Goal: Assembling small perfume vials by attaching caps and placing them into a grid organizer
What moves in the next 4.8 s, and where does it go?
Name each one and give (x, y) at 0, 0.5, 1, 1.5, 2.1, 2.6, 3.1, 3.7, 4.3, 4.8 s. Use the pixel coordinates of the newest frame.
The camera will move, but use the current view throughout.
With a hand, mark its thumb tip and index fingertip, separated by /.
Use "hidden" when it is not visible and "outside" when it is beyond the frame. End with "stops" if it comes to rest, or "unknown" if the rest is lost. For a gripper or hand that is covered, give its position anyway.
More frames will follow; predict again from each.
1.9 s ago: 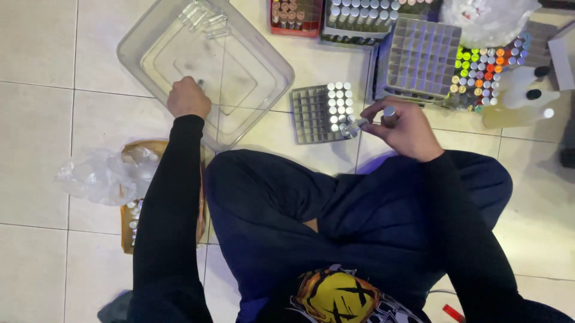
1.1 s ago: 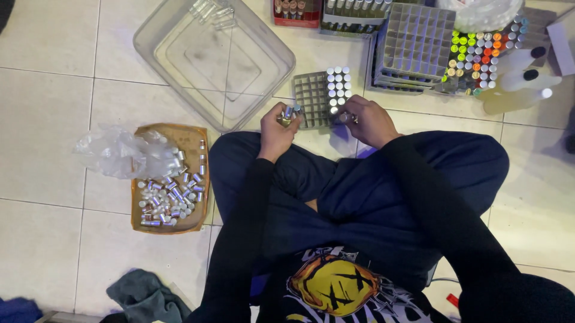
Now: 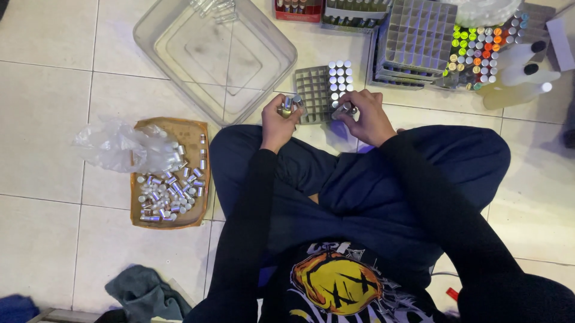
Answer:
silver-capped glass vial: (296, 101) (299, 104) (300, 105) (301, 105) (310, 109) (329, 110) (328, 111) stops
silver-capped glass vial: hidden hidden hidden hidden hidden hidden hidden hidden (301, 112) (317, 99)
bunch of silver-capped vials: (287, 106) (290, 107) (291, 109) (291, 109) (297, 111) (296, 110) (296, 111) (297, 111) (296, 114) (277, 107)
left hand: (300, 109)/(293, 108) (302, 112)/(297, 110) (303, 113)/(297, 111) (304, 114)/(297, 112) (307, 118)/(302, 115) (308, 115)/(303, 113) (306, 116)/(302, 114) (309, 117)/(308, 107) (314, 126)/(306, 92) (295, 99)/(291, 98)
right hand: (337, 120)/(338, 103) (337, 121)/(338, 112) (333, 121)/(336, 111) (337, 122)/(337, 113) (310, 121)/(309, 105) (334, 112)/(333, 105) (335, 113)/(332, 109) (331, 119)/(330, 113) (304, 126)/(302, 115) (320, 96)/(319, 87)

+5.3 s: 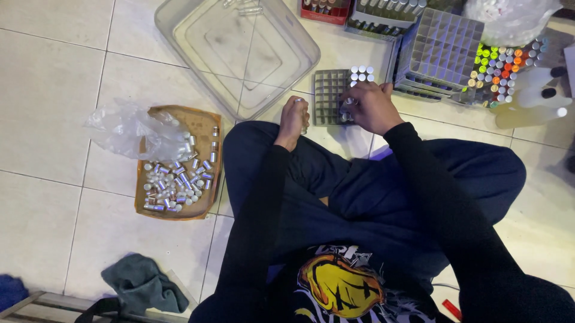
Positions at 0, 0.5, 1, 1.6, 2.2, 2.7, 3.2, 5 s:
silver-capped glass vial: (298, 102) (315, 107) (336, 97) (345, 98) (345, 100) (346, 101) (346, 101) hidden
silver-capped glass vial: hidden hidden (300, 108) (304, 101) (321, 105) (348, 84) (348, 89) hidden
left hand: (305, 101)/(306, 106) (327, 110)/(318, 106) (304, 106)/(303, 97) (320, 103)/(306, 96) (328, 110)/(319, 99) (315, 105)/(313, 102) (315, 106)/(313, 102) (318, 112)/(317, 107)
right hand: (350, 109)/(344, 101) (340, 106)/(338, 98) (343, 96)/(342, 89) (348, 103)/(344, 98) (329, 109)/(323, 104) (356, 84)/(354, 78) (350, 92)/(349, 86) unknown

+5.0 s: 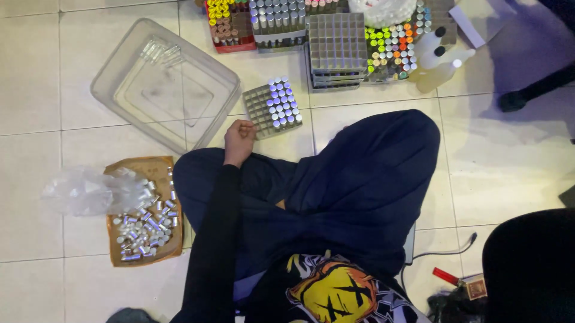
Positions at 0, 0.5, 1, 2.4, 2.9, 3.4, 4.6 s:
gray grid organizer tray: (272, 109) (272, 109) (271, 112) (269, 86) outside outside outside
left hand: (257, 130)/(255, 126) (255, 124)/(246, 119) (256, 117)/(249, 115) (243, 78)/(247, 86) outside outside outside

